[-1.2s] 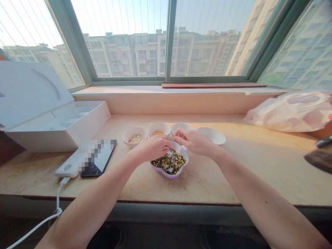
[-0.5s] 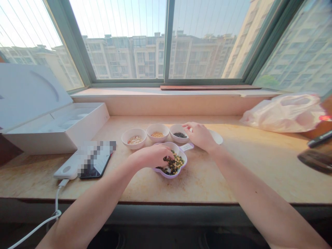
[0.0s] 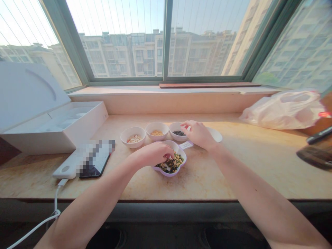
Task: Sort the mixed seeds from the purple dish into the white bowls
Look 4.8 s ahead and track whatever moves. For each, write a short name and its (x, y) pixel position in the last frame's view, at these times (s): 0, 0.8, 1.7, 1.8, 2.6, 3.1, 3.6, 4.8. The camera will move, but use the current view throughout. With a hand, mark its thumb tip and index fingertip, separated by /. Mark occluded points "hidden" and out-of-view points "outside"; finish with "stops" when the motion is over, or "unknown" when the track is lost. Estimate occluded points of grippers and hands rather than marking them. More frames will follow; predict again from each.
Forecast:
small green bean: (169, 158) (172, 138) (187, 122) (197, 124) hidden hidden hidden hidden
left hand: (166, 155)/(173, 162) (170, 137)/(173, 139) (164, 156)/(168, 157) (162, 162)/(163, 164) (163, 156)/(171, 164) (165, 155)/(180, 156) (166, 153)/(182, 152) (161, 146)/(165, 152)
right hand: (182, 129)/(180, 128) (170, 142)/(171, 146) (188, 124)/(186, 126) (198, 124)/(196, 127) (207, 133)/(204, 132) (201, 132)/(201, 130) (198, 129)/(198, 128) (189, 125)/(187, 128)

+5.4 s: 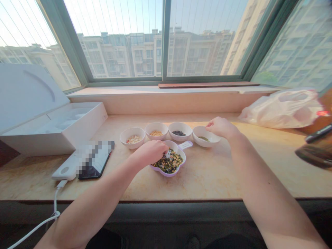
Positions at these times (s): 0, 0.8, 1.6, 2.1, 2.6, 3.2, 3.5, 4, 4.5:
small yellow soybean: hidden hidden (168, 147) (156, 124) (157, 128) (158, 134) hidden hidden hidden
small green bean: hidden hidden hidden hidden hidden hidden hidden (169, 137) (185, 126)
left hand: (161, 152)/(162, 158) (159, 145)/(163, 152) (159, 150)/(165, 156) (153, 128)/(157, 129) unknown
right hand: (208, 130)/(205, 131) (189, 127)/(190, 129) (174, 138)/(174, 141) (172, 139)/(171, 142) (172, 140)/(171, 143) (172, 140)/(171, 144) (172, 140)/(171, 143) (167, 139)/(168, 145) (183, 127)/(184, 132)

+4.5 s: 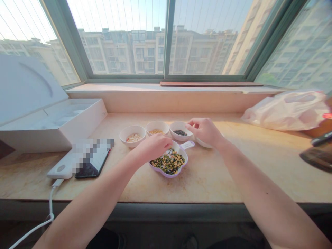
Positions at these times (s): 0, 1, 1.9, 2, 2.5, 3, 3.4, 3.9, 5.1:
small green bean: (188, 126) (204, 127) hidden hidden hidden hidden hidden hidden hidden
small green bean: hidden hidden (168, 144) (169, 141) (171, 135) (194, 116) (204, 127) hidden hidden
left hand: (167, 145)/(169, 150) (168, 154)/(168, 159) (159, 126)/(158, 123) (160, 126)/(159, 124) (174, 135)/(171, 132) unknown
right hand: (185, 127)/(186, 132) (204, 129)/(205, 130) (169, 145)/(168, 147) (170, 142)/(168, 144) (170, 137)/(169, 138) (195, 117)/(192, 122) (204, 129)/(206, 130) (190, 126)/(190, 129) (164, 160)/(162, 163)

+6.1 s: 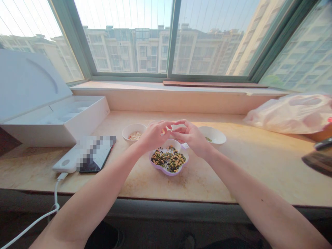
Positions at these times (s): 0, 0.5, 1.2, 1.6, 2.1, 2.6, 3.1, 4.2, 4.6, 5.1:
small black bean: hidden hidden hidden (169, 165) (169, 139) (181, 128) hidden hidden hidden hidden
left hand: (170, 131)/(177, 126) (172, 132)/(174, 134) (158, 128)/(156, 133) (159, 128)/(157, 134) (164, 127)/(165, 132) (175, 173)/(175, 160) (168, 168)/(175, 157) (167, 153)/(171, 161) (162, 152)/(177, 157) (166, 143)/(182, 141)
right hand: (171, 133)/(173, 125) (172, 130)/(170, 124) (174, 172)/(172, 170) (173, 165)/(171, 170) (167, 140)/(169, 146) (182, 130)/(178, 131) (182, 131)/(178, 132) (177, 133)/(174, 134) (177, 132)/(174, 133) (179, 130)/(175, 130)

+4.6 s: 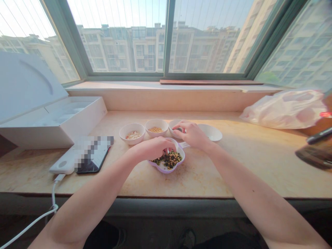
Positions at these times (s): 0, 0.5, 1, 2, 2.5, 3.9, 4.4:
left hand: (160, 151)/(174, 155) (164, 141)/(179, 140) (168, 135)/(178, 128) (159, 151)/(161, 159) (163, 148)/(166, 154) (154, 126)/(154, 130) (155, 126)/(155, 130)
right hand: (174, 131)/(172, 132) (176, 128)/(173, 129) (167, 134)/(171, 143) (182, 126)/(180, 127) (180, 128)/(179, 128) (157, 157)/(157, 160) (159, 150)/(160, 155)

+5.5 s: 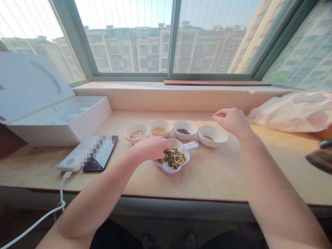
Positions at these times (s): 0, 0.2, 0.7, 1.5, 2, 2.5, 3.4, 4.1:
small green bean: hidden hidden hidden hidden (176, 137) (190, 123) (204, 129) hidden
left hand: (160, 153)/(165, 157) (161, 153)/(166, 159) (161, 151)/(171, 156) (171, 138)/(187, 133) (175, 136)/(184, 133) (170, 153)/(177, 150) (167, 155)/(178, 162) (167, 154)/(177, 160)
right hand: (215, 118)/(213, 119) (215, 122)/(215, 125) (215, 130)/(212, 131) (192, 128)/(190, 129) (175, 139)/(179, 143) (190, 124)/(188, 126) (205, 132)/(205, 133) (203, 132)/(201, 132)

